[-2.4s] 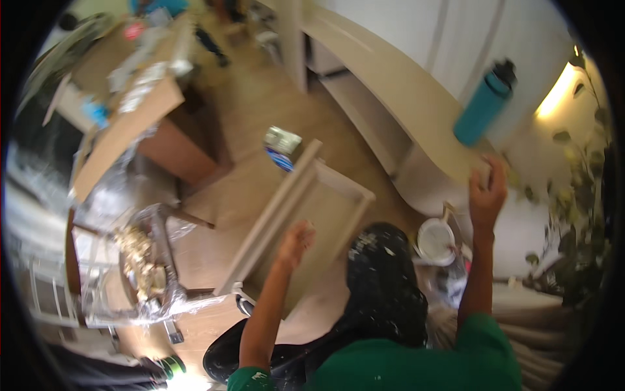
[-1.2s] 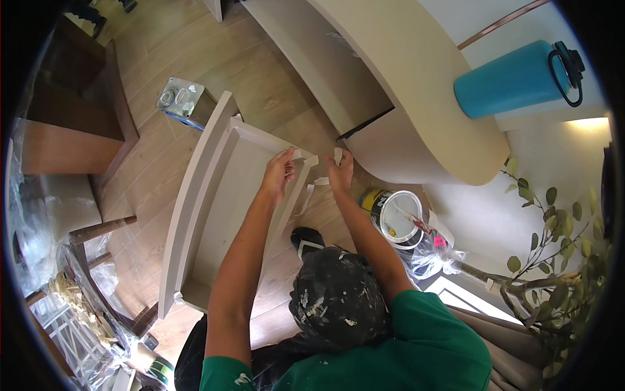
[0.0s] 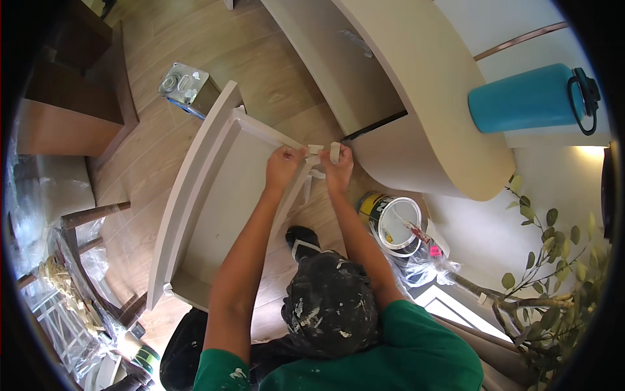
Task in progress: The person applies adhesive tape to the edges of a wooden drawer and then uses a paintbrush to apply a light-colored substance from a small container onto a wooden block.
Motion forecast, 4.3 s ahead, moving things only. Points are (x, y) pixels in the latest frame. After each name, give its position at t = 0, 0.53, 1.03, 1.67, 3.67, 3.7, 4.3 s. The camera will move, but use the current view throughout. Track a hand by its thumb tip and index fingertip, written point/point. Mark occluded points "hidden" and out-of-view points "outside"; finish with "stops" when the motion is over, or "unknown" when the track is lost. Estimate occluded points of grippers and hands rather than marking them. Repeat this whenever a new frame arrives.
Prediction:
strip of beige masking tape: (332, 154) (330, 151) (330, 151) (330, 150) (258, 244) (257, 243) (265, 246)
left hand: (302, 146)/(294, 154) (306, 151)/(302, 156) (306, 153)/(301, 157) (307, 154)/(301, 158) (242, 357)/(212, 369) (242, 357)/(213, 369) (255, 371)/(242, 375)
right hand: (320, 151)/(333, 145) (317, 150)/(330, 142) (317, 150)/(330, 140) (316, 151)/(329, 140) (266, 226)/(275, 186) (264, 226)/(273, 186) (255, 225)/(262, 189)

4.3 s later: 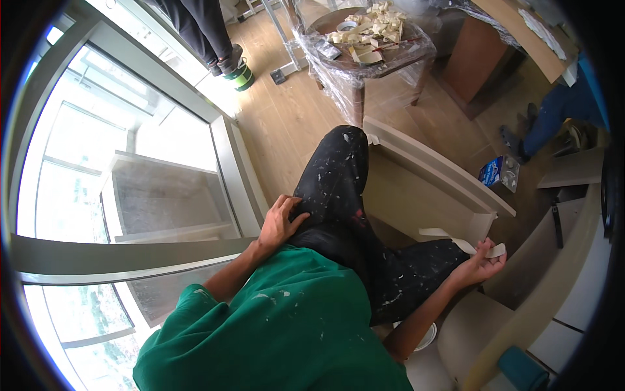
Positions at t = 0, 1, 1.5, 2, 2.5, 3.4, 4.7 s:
strip of beige masking tape: (465, 245) (448, 208) (395, 173) (397, 159) (398, 162) (383, 158) (370, 176)
left hand: (307, 216)/(299, 199) (372, 159)/(374, 143) (401, 162)/(400, 163) (398, 151)/(397, 158) (397, 164)/(396, 165) (389, 155)/(386, 161) (346, 183)/(352, 193)
right hand: (489, 243)/(499, 245) (448, 212)/(455, 196) (401, 166)/(409, 145) (398, 167)/(414, 157) (399, 168)/(400, 170) (385, 170)/(391, 170) (362, 179)/(376, 171)

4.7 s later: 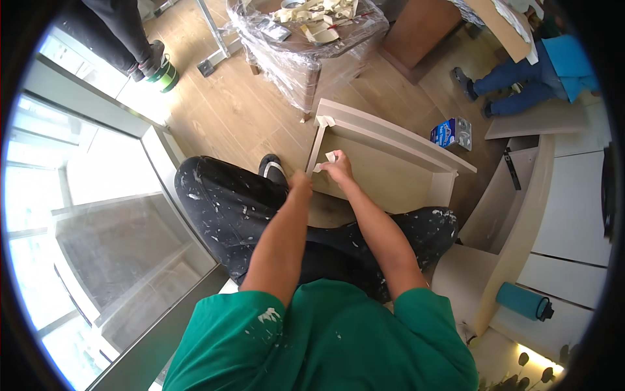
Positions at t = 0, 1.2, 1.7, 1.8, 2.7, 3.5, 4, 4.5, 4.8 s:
strip of beige masking tape: (328, 159) (323, 181) (322, 180) (321, 180) (320, 180) (319, 178) (327, 172) (376, 129) (418, 131)
left hand: (302, 172)/(310, 180) (306, 191)/(309, 192) (310, 190)/(311, 189) (310, 189)/(311, 189) (309, 191)/(309, 192) (309, 189)/(306, 193) (307, 183)/(305, 192) (299, 176)/(284, 189) (311, 136)/(304, 135)
right hand: (321, 164)/(332, 154) (314, 187)/(324, 177) (314, 187)/(322, 176) (315, 187)/(322, 177) (313, 188)/(322, 176) (312, 186)/(321, 176) (318, 177)/(331, 168) (375, 129)/(384, 127) (410, 141)/(415, 134)

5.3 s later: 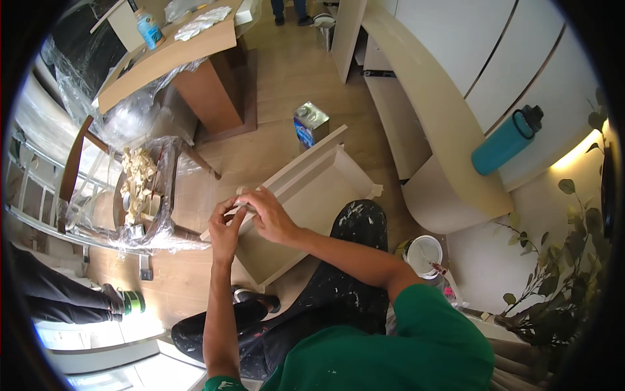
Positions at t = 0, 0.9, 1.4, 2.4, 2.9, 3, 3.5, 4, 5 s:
strip of beige masking tape: (242, 196) (249, 196) (267, 227) (264, 227) (261, 218) (266, 218) (264, 224) (248, 213) (243, 256)
left hand: (242, 209)/(237, 198) (243, 198)/(239, 187) (214, 200)/(213, 195) (229, 200)/(222, 192) (239, 203)/(240, 203) (240, 202)/(242, 204) (242, 204)/(245, 207) (205, 245)/(223, 238) (238, 263)/(243, 266)
right hand: (258, 216)/(241, 200) (263, 210)/(247, 176) (249, 208)/(242, 214) (245, 204)/(245, 200) (248, 207)/(248, 204) (248, 207)/(249, 204) (250, 214)/(255, 213) (245, 225)/(237, 200) (248, 263)/(238, 249)

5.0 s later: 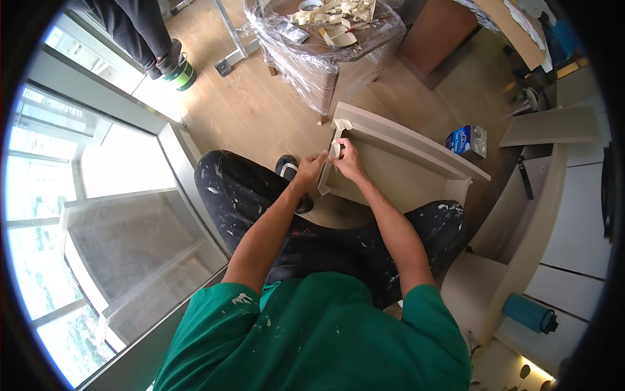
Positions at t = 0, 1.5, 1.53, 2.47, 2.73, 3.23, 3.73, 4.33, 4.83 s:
strip of beige masking tape: (335, 151) (323, 175) (322, 175) (321, 177) (322, 177) (374, 148) (406, 148) (409, 151) (392, 156)
left hand: (329, 152)/(321, 156) (316, 193)/(308, 194) (315, 193)/(307, 194) (315, 190)/(309, 191) (316, 191)/(308, 191) (320, 189)/(310, 187) (317, 187)/(302, 173) (359, 150)/(344, 139) (385, 146)/(390, 149)
right hand: (331, 160)/(337, 142) (324, 181)/(322, 165) (323, 181)/(322, 165) (323, 183)/(320, 166) (323, 183)/(321, 166) (366, 147)/(382, 135) (419, 143)/(436, 131) (415, 149)/(424, 134) (391, 163)/(394, 153)

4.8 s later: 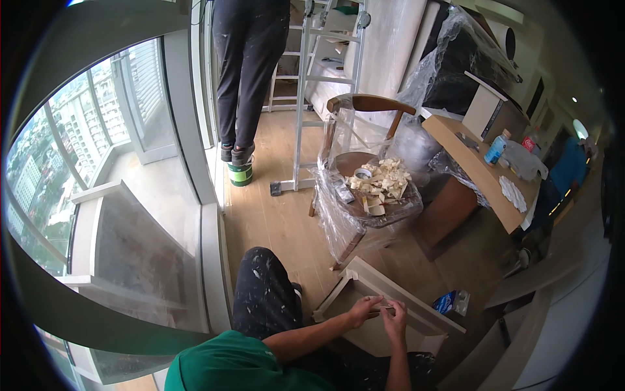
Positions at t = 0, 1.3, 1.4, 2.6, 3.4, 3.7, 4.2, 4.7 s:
strip of beige masking tape: (385, 305) (382, 306) (380, 305) (368, 289) hidden hidden hidden hidden
left hand: (382, 296)/(385, 300) (380, 293)/(385, 299) (378, 292)/(384, 297) (368, 283)/(371, 286) (377, 153)/(377, 148) (379, 156)/(378, 147) (366, 157)/(367, 156) (390, 169)/(385, 160)
right hand: (382, 309)/(387, 302) (375, 308)/(381, 300) (377, 308)/(384, 299) (388, 301)/(396, 294) (396, 293)/(400, 289) (395, 296)/(401, 294) (400, 303)/(404, 300) (407, 307)/(412, 304)

